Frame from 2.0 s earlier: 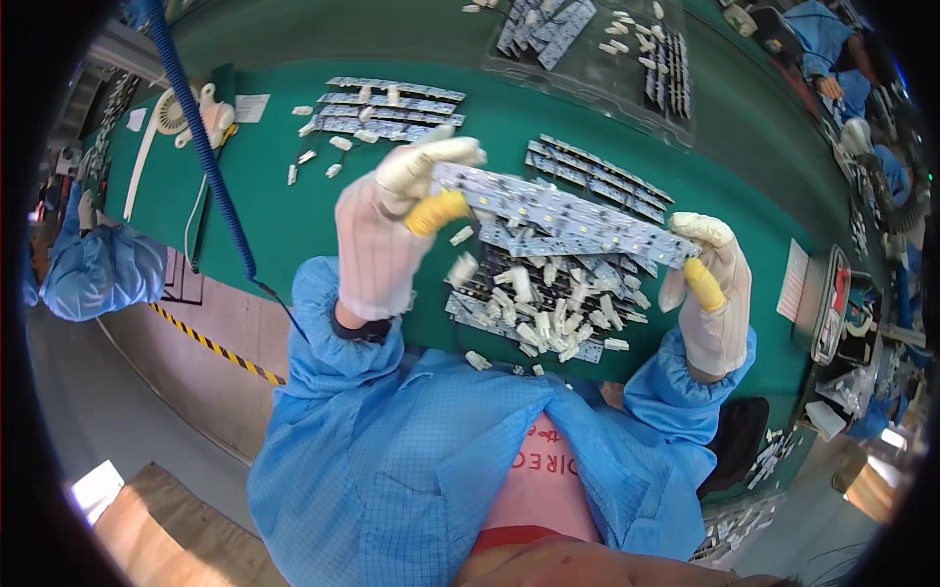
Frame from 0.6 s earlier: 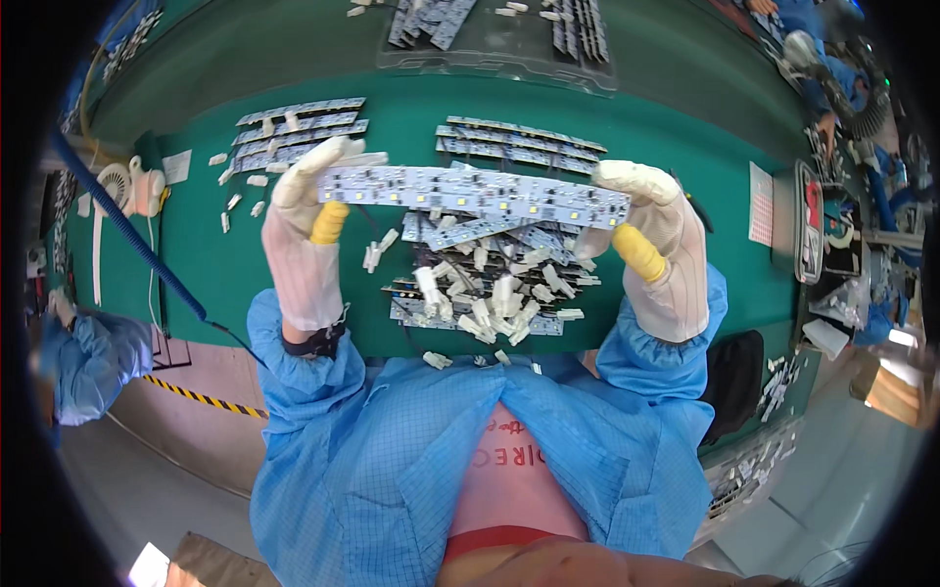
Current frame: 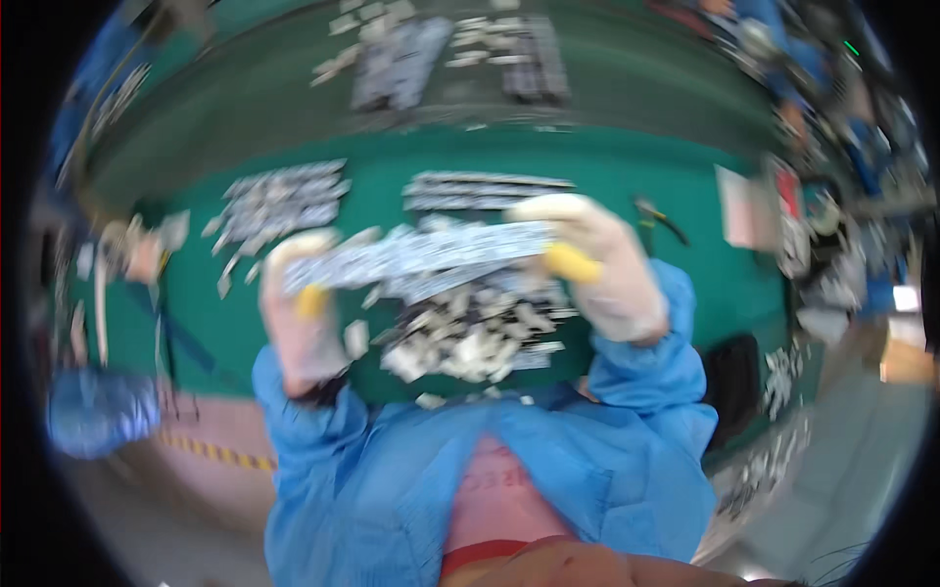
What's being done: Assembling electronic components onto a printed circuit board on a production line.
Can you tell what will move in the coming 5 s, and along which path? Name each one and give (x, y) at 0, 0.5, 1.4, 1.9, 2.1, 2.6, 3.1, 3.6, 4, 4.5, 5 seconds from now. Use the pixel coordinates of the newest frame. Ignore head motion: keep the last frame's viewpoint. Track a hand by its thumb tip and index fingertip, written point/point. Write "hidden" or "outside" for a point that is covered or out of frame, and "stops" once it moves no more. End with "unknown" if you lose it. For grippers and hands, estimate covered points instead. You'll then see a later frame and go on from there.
long LED circuit board with wires: (419, 254) (383, 222) (360, 209) (376, 219) (382, 224) (562, 253) (560, 270) (553, 280) stops
white correction pen: hidden hidden hidden hidden hidden (828, 228) (672, 329) (650, 301) stops
left hand: (353, 308)/(315, 232) (282, 243)/(295, 218) (278, 248)/(288, 224) (302, 208)/(311, 189) (307, 234)/(313, 212) (520, 249)/(515, 221) (507, 280)/(522, 244) (500, 292)/(515, 258) stops
right hand: (538, 254)/(516, 218) (797, 211)/(802, 208) (798, 227)/(798, 222) (788, 229)/(790, 230) (788, 226)/(796, 230) (826, 223)/(828, 226) (679, 328)/(660, 317) (641, 294)/(633, 293) (632, 294)/(625, 294) stops

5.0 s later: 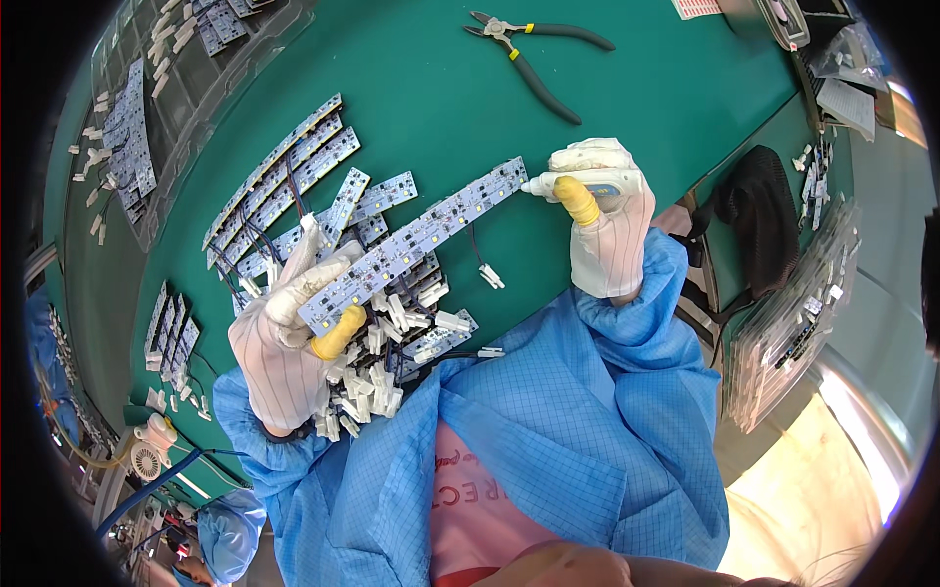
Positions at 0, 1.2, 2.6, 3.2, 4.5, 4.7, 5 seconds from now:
long LED circuit board with wires: (416, 239) (416, 240) (423, 224) (243, 407) (245, 427) (246, 413) (240, 431)
white correction pen: (582, 183) (583, 184) outside hidden hidden hidden hidden
left hand: (357, 310)/(335, 260) (358, 312)/(337, 260) (349, 291)/(336, 254) (230, 409)/(225, 379) (231, 427)/(200, 384) (209, 403)/(206, 359) (215, 427)/(190, 386)

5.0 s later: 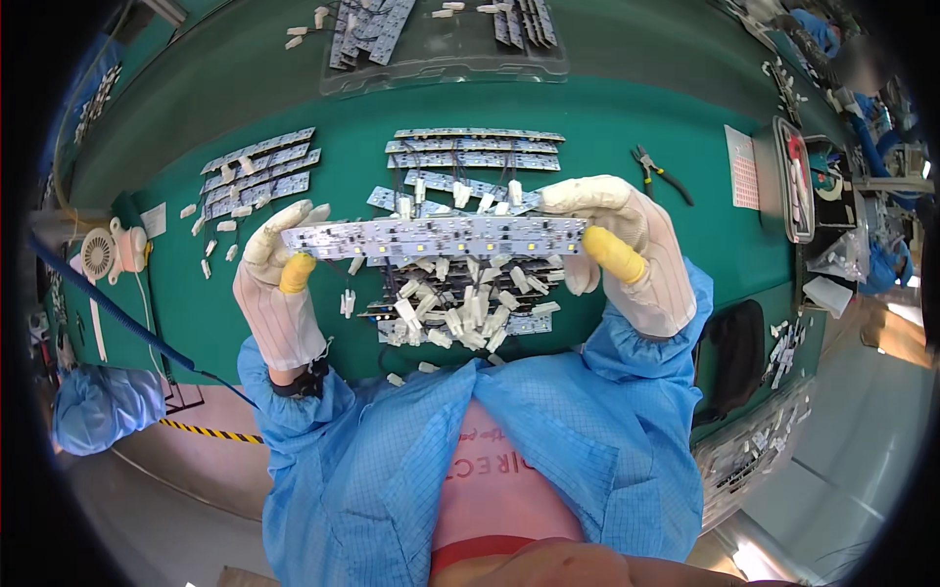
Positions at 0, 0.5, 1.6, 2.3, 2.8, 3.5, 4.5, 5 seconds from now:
long LED circuit board with wires: (433, 238) (450, 239) (438, 219) (263, 134) (258, 142) stops
long LED circuit board with wires: (479, 134) (479, 134) (479, 134) (472, 132) (457, 221) (450, 222) (429, 234) (428, 228)
left hand: (308, 248)/(297, 204) (325, 290)/(316, 235) (289, 226)/(315, 203) (203, 147)/(207, 135) (297, 234)/(318, 173) (360, 272)/(345, 223) (311, 255)/(300, 202) (304, 223)/(300, 197)
right hand: (601, 235)/(552, 202) (609, 212)/(559, 173) (596, 200)/(553, 213) (545, 141)/(540, 110) (567, 224)/(580, 158) (623, 191)/(585, 155) (578, 233)/(561, 180) (580, 252)/(547, 193)

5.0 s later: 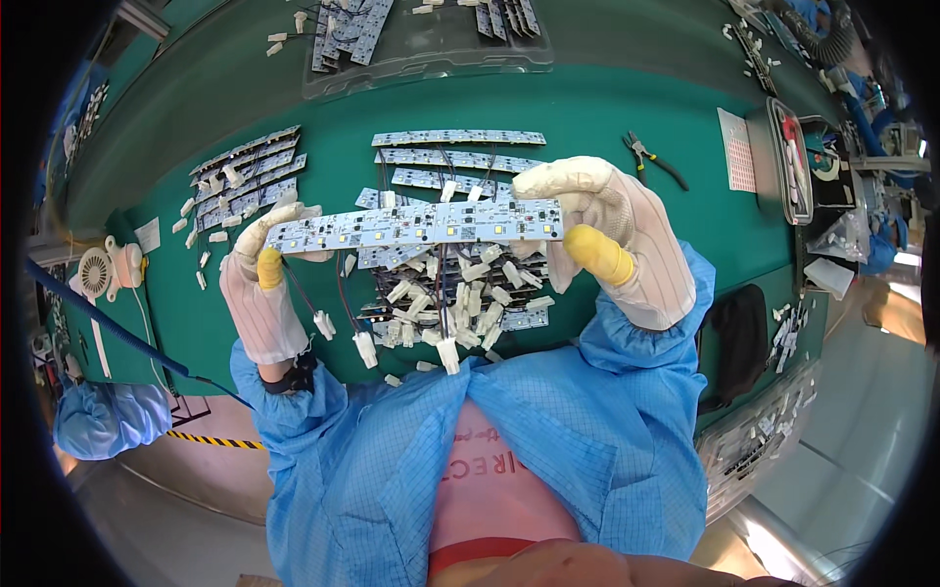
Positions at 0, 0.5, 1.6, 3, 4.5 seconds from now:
long LED circuit board with wires: (414, 227) (390, 229) (398, 210) hidden hidden
long LED circuit board with wires: (458, 136) (458, 136) (458, 136) (443, 136) (465, 213)
bunch of LED circuit boards: (248, 183) (248, 183) (248, 183) (251, 170) (139, 141)
left hand: (290, 230)/(286, 204) (302, 278)/(287, 210) (300, 242)/(314, 222) (248, 196)/(238, 126) (356, 285)/(339, 225)
right hand: (565, 245)/(530, 186) (561, 190)/(541, 153) (569, 165)/(538, 170) (523, 155)/(511, 147) (557, 184)/(548, 158)

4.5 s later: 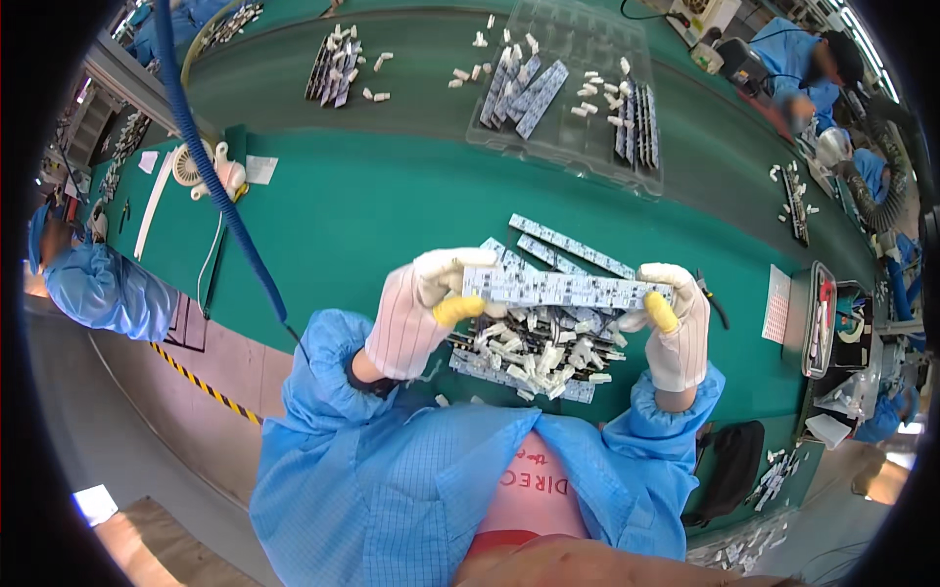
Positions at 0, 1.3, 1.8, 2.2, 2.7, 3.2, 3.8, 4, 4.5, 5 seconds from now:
long LED circuit board with wires: (568, 291) (544, 290) (544, 294) (543, 296) (542, 292) (551, 315) (551, 317) (552, 317) (539, 304) (550, 282)
black and yellow wire cutters: (709, 296) (709, 296) (709, 296) (709, 296) (709, 296) (594, 321) (588, 327) (588, 326) (700, 295) hidden
left hand: (483, 308)/(487, 257) (451, 286)/(450, 243) (444, 283)/(445, 247) (442, 282)/(441, 239) (462, 286)/(461, 244) (488, 322)/(488, 270) (493, 319)/(489, 277) (492, 324)/(492, 276) (472, 309)/(470, 258) (466, 291)/(467, 242)
right hand: (651, 292)/(648, 271) (668, 311)/(647, 277) (654, 316)/(645, 281) (661, 323)/(643, 289) (697, 326)/(726, 297) (591, 345)/(615, 300) (592, 354)/(610, 304) (591, 352)/(609, 304) (701, 315)/(712, 292) (666, 291)/(655, 265)

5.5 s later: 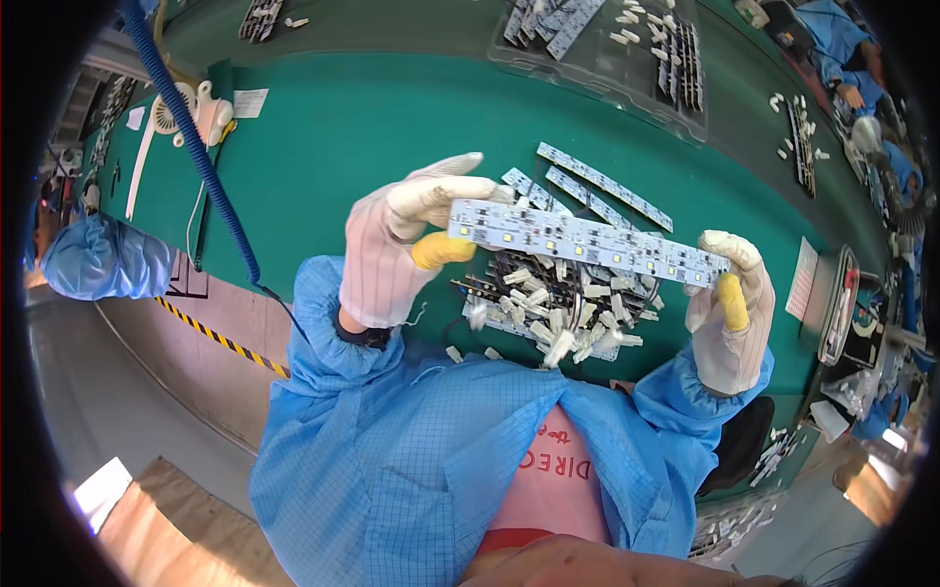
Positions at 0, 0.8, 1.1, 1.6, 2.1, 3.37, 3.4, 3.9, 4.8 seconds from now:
long LED circuit board with wires: (590, 242) (615, 241) (602, 241) (593, 237) (595, 237) (598, 220) (591, 217) (586, 220) (361, 148)
left hand: (482, 248)/(489, 185) (453, 179)/(457, 159) (456, 195)/(452, 152) (501, 254)/(505, 184) (469, 173)/(476, 141) (472, 201)/(484, 177) (475, 200)/(485, 182) (446, 176)/(468, 158) (297, 142)/(299, 116)
right hand: (734, 275)/(711, 232) (719, 308)/(687, 256) (714, 292)/(693, 245) (717, 247)/(693, 217) (687, 330)/(676, 258) (722, 237)/(680, 214) (722, 234)/(679, 222) (710, 260)/(667, 255) (668, 247)/(671, 222)

